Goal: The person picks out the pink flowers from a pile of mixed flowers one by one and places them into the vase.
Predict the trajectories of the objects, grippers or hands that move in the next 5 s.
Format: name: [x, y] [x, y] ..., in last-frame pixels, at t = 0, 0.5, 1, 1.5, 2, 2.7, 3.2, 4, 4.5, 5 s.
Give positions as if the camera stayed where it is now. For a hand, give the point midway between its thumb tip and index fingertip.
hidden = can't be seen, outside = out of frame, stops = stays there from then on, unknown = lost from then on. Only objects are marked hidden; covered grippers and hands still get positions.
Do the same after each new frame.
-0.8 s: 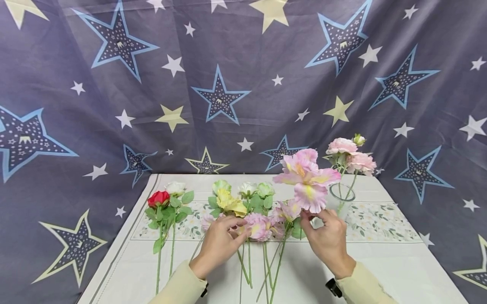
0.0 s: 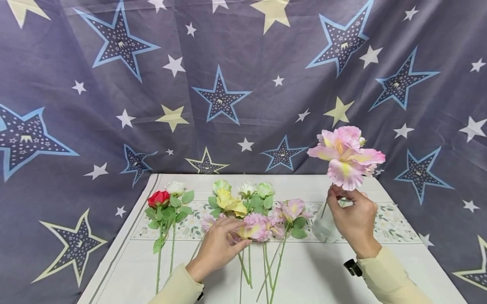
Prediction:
pink iris flower: [345, 159] [364, 145] [377, 137] [375, 140] [359, 149] [341, 156] [330, 181] stops
left hand: [242, 231] [242, 232] [244, 229] [246, 229] [250, 231] [250, 231] [249, 230] [240, 225] [222, 217] [218, 224]
right hand: [325, 189] [340, 174] [350, 168] [349, 169] [342, 178] [332, 187] [331, 192] [334, 203] [319, 212] [312, 219]

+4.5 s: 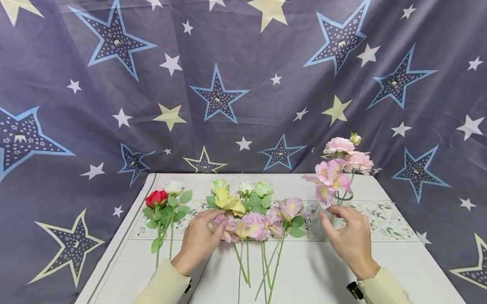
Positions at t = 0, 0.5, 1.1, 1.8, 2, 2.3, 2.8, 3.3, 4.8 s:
pink iris flower: [247, 226] [247, 226] [247, 226] [247, 226] [247, 226] [247, 226] [247, 224] [244, 209] [255, 200]
left hand: [220, 216] [216, 223] [231, 243] [235, 254] [233, 255] [232, 256] [231, 254] [236, 239] [256, 223]
right hand: [317, 211] [310, 217] [307, 221] [305, 224] [304, 225] [304, 226] [304, 226] [304, 226] [279, 229]

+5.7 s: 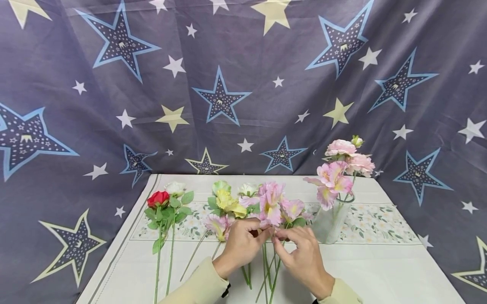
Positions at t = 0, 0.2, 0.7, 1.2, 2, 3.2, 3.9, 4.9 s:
pink iris flower: [269, 204] [269, 204] [269, 207] [277, 205] [298, 192] [359, 163] [385, 143] [366, 154]
left hand: [259, 235] [263, 236] [261, 236] [266, 229] [249, 228] [241, 232] stops
right hand: [268, 235] [268, 237] [268, 236] [275, 232] [295, 222] [341, 196] [362, 175] [347, 179]

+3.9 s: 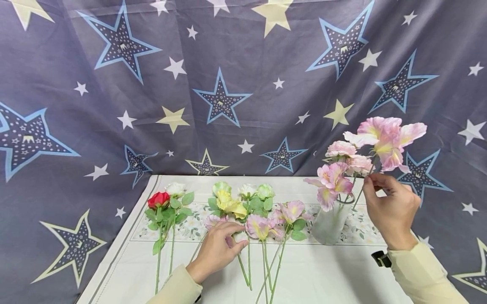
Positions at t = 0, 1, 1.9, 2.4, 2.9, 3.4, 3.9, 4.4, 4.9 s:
pink iris flower: [385, 144] [366, 155] [355, 177] stops
left hand: [241, 234] [241, 234] [242, 235] [242, 235] [239, 233] [224, 226] [209, 231] [209, 248] [207, 257]
right hand: [362, 176] [347, 181] [342, 203] [342, 207] [328, 217] [315, 224] [311, 228] [309, 231] [309, 233]

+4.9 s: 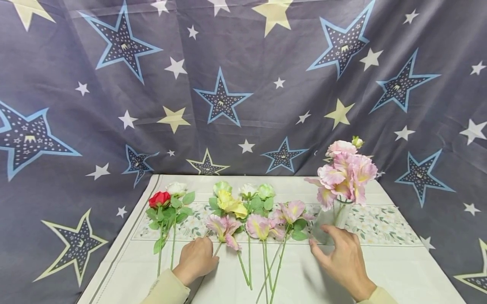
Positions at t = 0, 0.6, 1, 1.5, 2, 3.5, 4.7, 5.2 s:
pink iris flower: [223, 228] [223, 227] [224, 225] [223, 211] [231, 202] [248, 194] [268, 203] [272, 200]
left hand: [207, 256] [205, 257] [204, 254] [210, 243] [221, 233] [248, 225] [262, 233] [263, 235]
right hand: [309, 233] [308, 234] [308, 234] [306, 234] [303, 231] [279, 230] [266, 235] [271, 234]

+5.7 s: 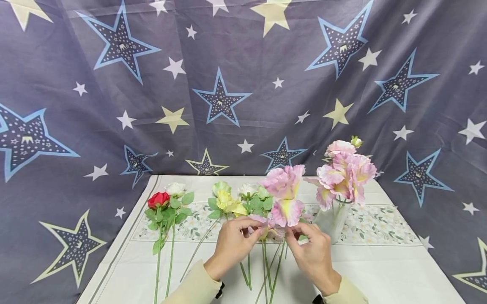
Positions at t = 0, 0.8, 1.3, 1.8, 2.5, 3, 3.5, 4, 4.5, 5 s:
pink iris flower: [284, 195] [319, 179] [348, 168] [395, 157] [430, 143] [420, 149] [408, 154] [395, 159] [380, 162] [369, 168]
left hand: [258, 227] [245, 225] [239, 224] [238, 224] stops
right hand: [281, 229] [310, 216] [333, 205] [364, 193] [390, 179] [376, 178] [367, 180] [357, 185] [347, 188] [338, 197]

